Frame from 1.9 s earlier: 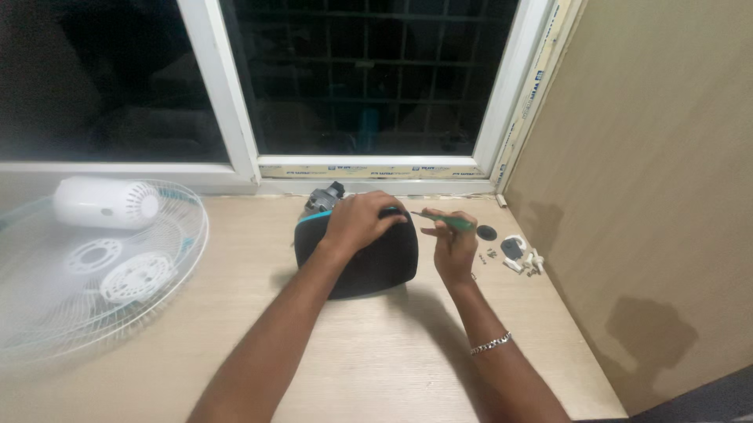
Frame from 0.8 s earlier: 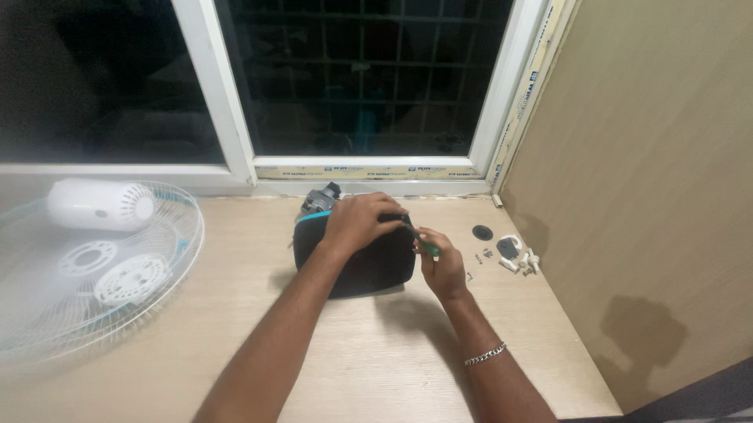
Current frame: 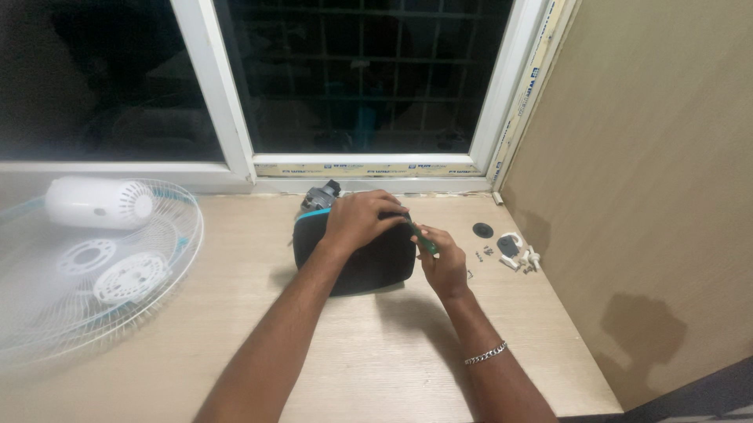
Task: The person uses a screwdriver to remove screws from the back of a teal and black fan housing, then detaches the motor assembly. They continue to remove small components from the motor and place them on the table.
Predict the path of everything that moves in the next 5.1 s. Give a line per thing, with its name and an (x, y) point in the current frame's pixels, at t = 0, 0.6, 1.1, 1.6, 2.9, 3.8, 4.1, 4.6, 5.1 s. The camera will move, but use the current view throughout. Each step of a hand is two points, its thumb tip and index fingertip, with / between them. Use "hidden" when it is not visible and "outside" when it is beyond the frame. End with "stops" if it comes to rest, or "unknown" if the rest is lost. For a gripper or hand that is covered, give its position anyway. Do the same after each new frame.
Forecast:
green-handled screwdriver: (425, 240) (423, 239) (420, 230) (410, 228) (407, 231) (411, 227) (410, 232) (428, 236) (421, 232)
right hand: (417, 240)/(425, 230) (416, 239)/(425, 230) (422, 240)/(423, 225) (414, 250)/(409, 235) (404, 254)/(396, 247) (411, 246)/(414, 244) (402, 242)/(418, 238) (425, 240)/(434, 227) (420, 235)/(430, 224)

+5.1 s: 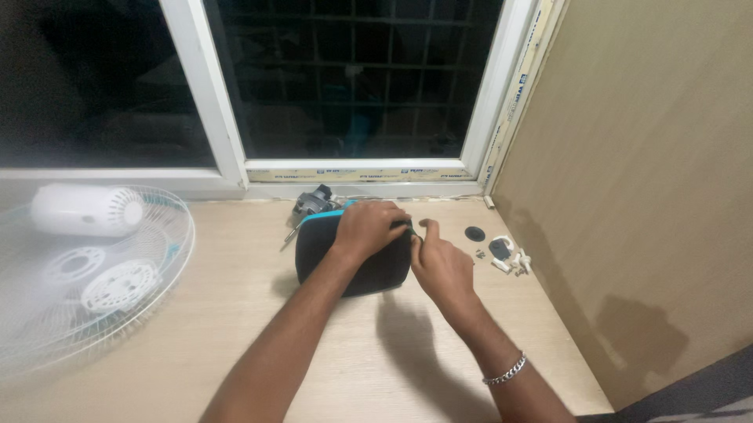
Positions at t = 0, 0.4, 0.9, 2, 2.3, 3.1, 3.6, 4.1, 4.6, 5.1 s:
right hand: (415, 239)/(425, 228) (417, 234)/(425, 233) (425, 250)/(423, 244) (415, 249)/(407, 243) (413, 251)/(410, 249) (418, 248)/(408, 244) (411, 247)/(420, 244) (418, 249)/(411, 242) (427, 245)/(421, 242) (414, 241)/(422, 233)

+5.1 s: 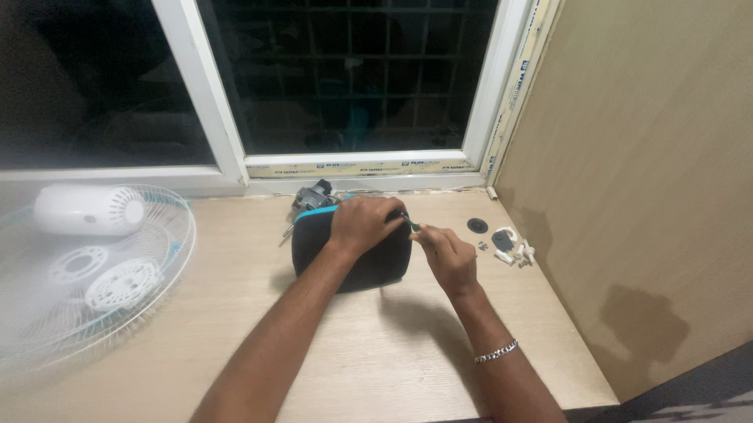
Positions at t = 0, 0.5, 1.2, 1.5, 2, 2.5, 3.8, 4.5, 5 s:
green-handled screwdriver: (414, 227) (431, 224) (480, 249) (479, 250) (463, 253) (451, 232) (337, 241) (333, 238) (334, 234)
teal and black fan housing: (351, 248) (354, 246) (350, 246) (356, 246) (349, 248) (357, 245) (367, 241) stops
left hand: (402, 219)/(399, 209) (408, 221)/(405, 216) (391, 210)/(392, 198) (312, 209)/(309, 200) (324, 256)/(298, 225) (321, 239)/(303, 210) (317, 252)/(307, 227) (323, 260)/(309, 225) (325, 258)/(310, 227)
right hand: (413, 236)/(420, 227) (427, 225)/(432, 219) (465, 258)/(472, 254) (467, 262)/(474, 259) (455, 264)/(460, 262) (435, 236)/(438, 234) (316, 250)/(317, 246) (318, 244)/(319, 244) (317, 243)/(329, 243)

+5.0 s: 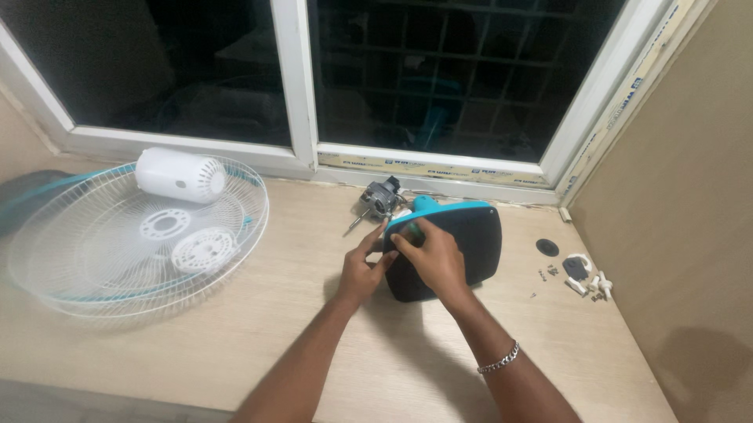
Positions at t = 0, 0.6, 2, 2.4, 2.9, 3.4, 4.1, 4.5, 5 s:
green-handled screwdriver: (413, 233) (418, 231) (401, 260) (406, 259) (408, 256) (399, 256) (369, 321) (355, 330) (397, 298)
left hand: (396, 255)/(386, 221) (393, 252)/(385, 221) (384, 237)/(382, 224) stops
right hand: (395, 240)/(405, 241) (395, 238)/(411, 239) (390, 261)/(403, 261) (394, 258)/(409, 259) (394, 254)/(412, 256) (387, 255)/(404, 254) (368, 287)/(360, 271) (348, 379)/(343, 368) (407, 323)/(390, 311)

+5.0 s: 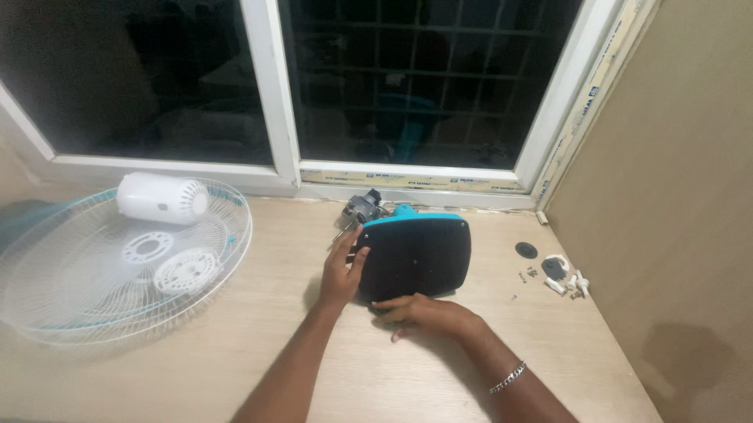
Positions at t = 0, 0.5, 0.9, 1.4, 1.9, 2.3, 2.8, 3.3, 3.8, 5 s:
green-handled screwdriver: (381, 311) (383, 321) (411, 267) (365, 267) (366, 267) (366, 268) (367, 267) (368, 271) (359, 260) (351, 268)
right hand: (392, 336)/(376, 324) (391, 336)/(378, 323) (411, 272)/(408, 268) (365, 286)/(362, 279) (368, 284)/(361, 280) (369, 280)/(360, 280) (367, 284)/(363, 278) (366, 279)/(361, 268) (361, 285)/(351, 284) (360, 280)/(354, 285)

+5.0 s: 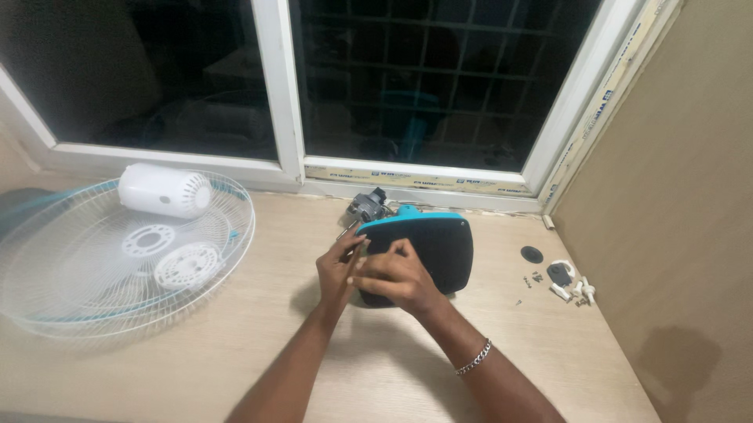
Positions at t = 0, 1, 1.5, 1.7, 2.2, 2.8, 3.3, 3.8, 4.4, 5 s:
right hand: (365, 276)/(358, 281) (364, 275)/(359, 273) (377, 263)/(369, 259) (372, 271)/(359, 269) (370, 271)/(366, 272) (370, 271)/(358, 269) (369, 272)/(362, 273) (371, 268)/(365, 268) (370, 268)/(363, 272) (373, 272)/(374, 271)

